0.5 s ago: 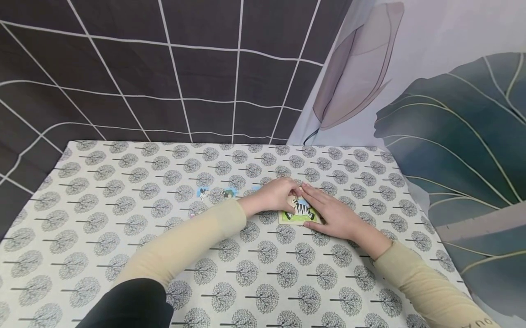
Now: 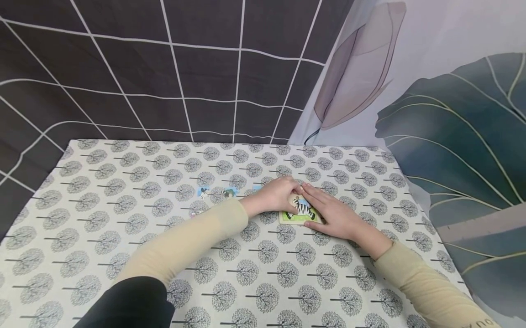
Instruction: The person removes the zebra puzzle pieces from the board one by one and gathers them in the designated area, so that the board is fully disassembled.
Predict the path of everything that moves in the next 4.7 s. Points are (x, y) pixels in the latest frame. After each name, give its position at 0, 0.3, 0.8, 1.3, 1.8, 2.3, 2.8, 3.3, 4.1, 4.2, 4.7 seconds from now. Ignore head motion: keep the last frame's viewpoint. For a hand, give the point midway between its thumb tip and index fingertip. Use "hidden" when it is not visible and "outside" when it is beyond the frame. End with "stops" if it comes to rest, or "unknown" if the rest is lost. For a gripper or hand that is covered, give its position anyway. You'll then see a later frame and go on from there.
puzzle piece with zebra's striped body: (299, 205) (299, 205) (300, 205) (299, 205) (300, 204) (300, 205) (284, 201) (238, 214) (229, 215) stops
left hand: (304, 204) (303, 205) (303, 204) (305, 203) (304, 204) (305, 199) (289, 195) (243, 207) (231, 209) (231, 209) (234, 205)

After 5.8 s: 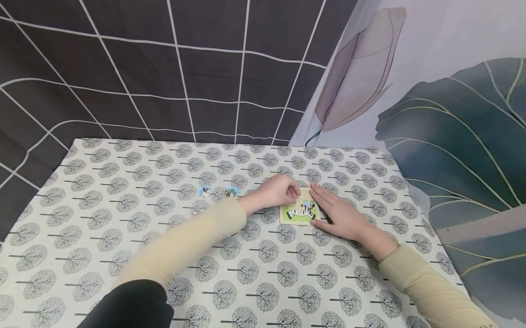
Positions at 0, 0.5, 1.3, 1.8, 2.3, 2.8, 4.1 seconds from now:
puzzle piece with zebra's rump and sky: (309, 206) (309, 206) (309, 205) (309, 204) (310, 205) (284, 207) (259, 215)
left hand: (301, 199) (310, 202) (313, 206) (313, 205) (316, 201) (285, 201) (263, 205)

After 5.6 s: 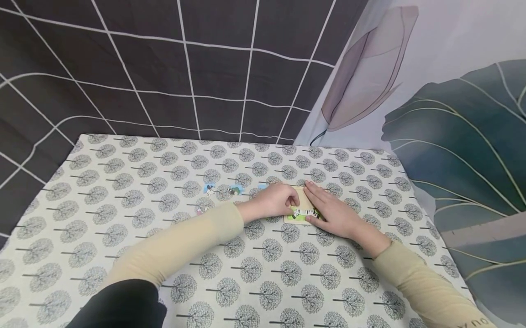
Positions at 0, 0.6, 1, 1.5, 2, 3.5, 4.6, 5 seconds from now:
green corner puzzle piece with zebra's front leg: (293, 214) (293, 214) (293, 213) (275, 212) (228, 222) (201, 236) hidden hidden
left hand: (299, 210) (299, 210) (301, 207) (282, 203) (234, 215) (222, 216) (300, 203) (305, 207)

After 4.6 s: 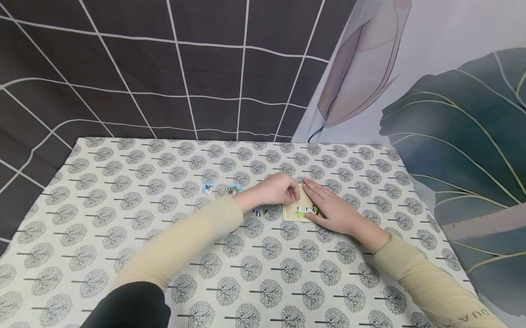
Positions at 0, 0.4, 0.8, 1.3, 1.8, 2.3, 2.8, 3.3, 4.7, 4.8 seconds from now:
green edge puzzle piece with zebra's belly: (302, 212) (302, 212) (302, 212) (304, 212) (305, 213) (306, 213) (306, 212) (306, 212) (237, 231) (235, 233)
left hand: (298, 201) (304, 204) (306, 211) (307, 214) (307, 214) (307, 214) (307, 214) (306, 214) (240, 228) (238, 230)

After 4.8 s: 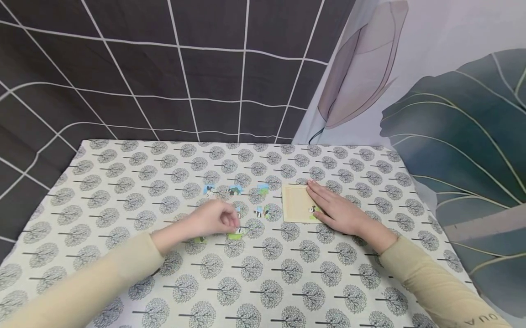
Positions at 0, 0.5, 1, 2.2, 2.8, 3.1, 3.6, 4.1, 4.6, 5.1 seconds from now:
green corner puzzle piece with zebra's hind leg: (314, 211) (314, 211) (314, 211) (314, 211) (314, 211) (314, 211) (315, 213) (315, 214) (315, 213) (289, 220)
left hand: (239, 231) (235, 233) (235, 232) (284, 209) (306, 205) (310, 206) (317, 209) (317, 209) (319, 206) (294, 212)

